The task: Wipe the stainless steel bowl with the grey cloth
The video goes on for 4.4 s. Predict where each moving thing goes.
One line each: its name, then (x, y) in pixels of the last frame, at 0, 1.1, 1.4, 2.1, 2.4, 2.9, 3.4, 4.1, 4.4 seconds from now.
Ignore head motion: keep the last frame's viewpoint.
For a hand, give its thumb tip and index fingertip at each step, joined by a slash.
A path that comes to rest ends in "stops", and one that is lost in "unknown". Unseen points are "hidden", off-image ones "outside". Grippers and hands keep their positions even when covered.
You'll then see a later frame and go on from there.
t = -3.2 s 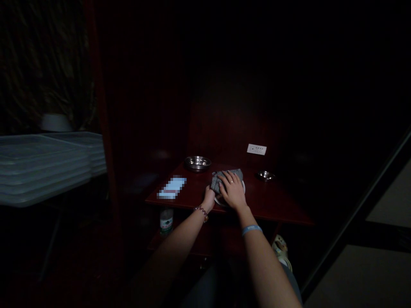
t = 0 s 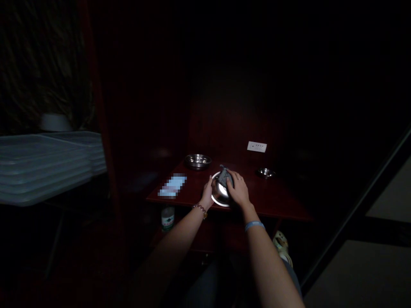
stainless steel bowl: hidden (222, 183) (223, 182) (226, 188) (228, 190) (223, 187) (219, 184) (227, 183) (232, 181)
grey cloth: (225, 178) (226, 179) (225, 178) (224, 178) (225, 180) (227, 176) (225, 180) (237, 181) (242, 180)
right hand: (229, 179)/(227, 171) (222, 185)/(227, 170) (220, 188)/(222, 174) (215, 190)/(212, 180) (218, 183)/(216, 177) (231, 178)/(228, 170) (226, 186)/(220, 175) (240, 188)/(229, 174) (247, 184)/(243, 169)

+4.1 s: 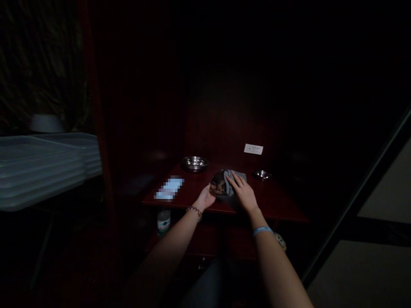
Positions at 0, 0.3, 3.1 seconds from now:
stainless steel bowl: (224, 185) (229, 184) (232, 177)
grey cloth: (234, 183) (239, 182) (237, 191)
right hand: (237, 190)/(226, 176) (244, 186)/(240, 171) (235, 188)/(237, 189)

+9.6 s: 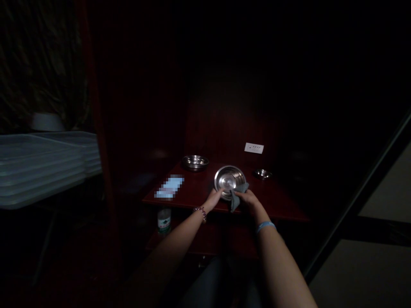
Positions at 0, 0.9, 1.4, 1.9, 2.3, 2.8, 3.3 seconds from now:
stainless steel bowl: (230, 183) (232, 185) (232, 186) (234, 187) (234, 188) (238, 182) (239, 179)
grey cloth: (238, 195) (241, 194) (242, 194) (246, 188) stops

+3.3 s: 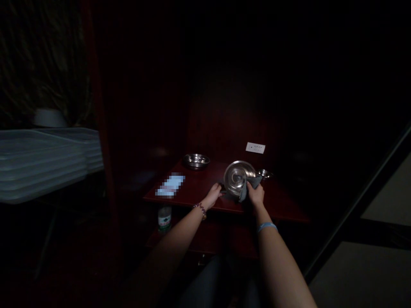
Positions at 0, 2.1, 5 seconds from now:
grey cloth: (249, 187) hidden (241, 191)
left hand: (223, 185)/(225, 185) (231, 188)/(225, 177) (227, 183)/(227, 179)

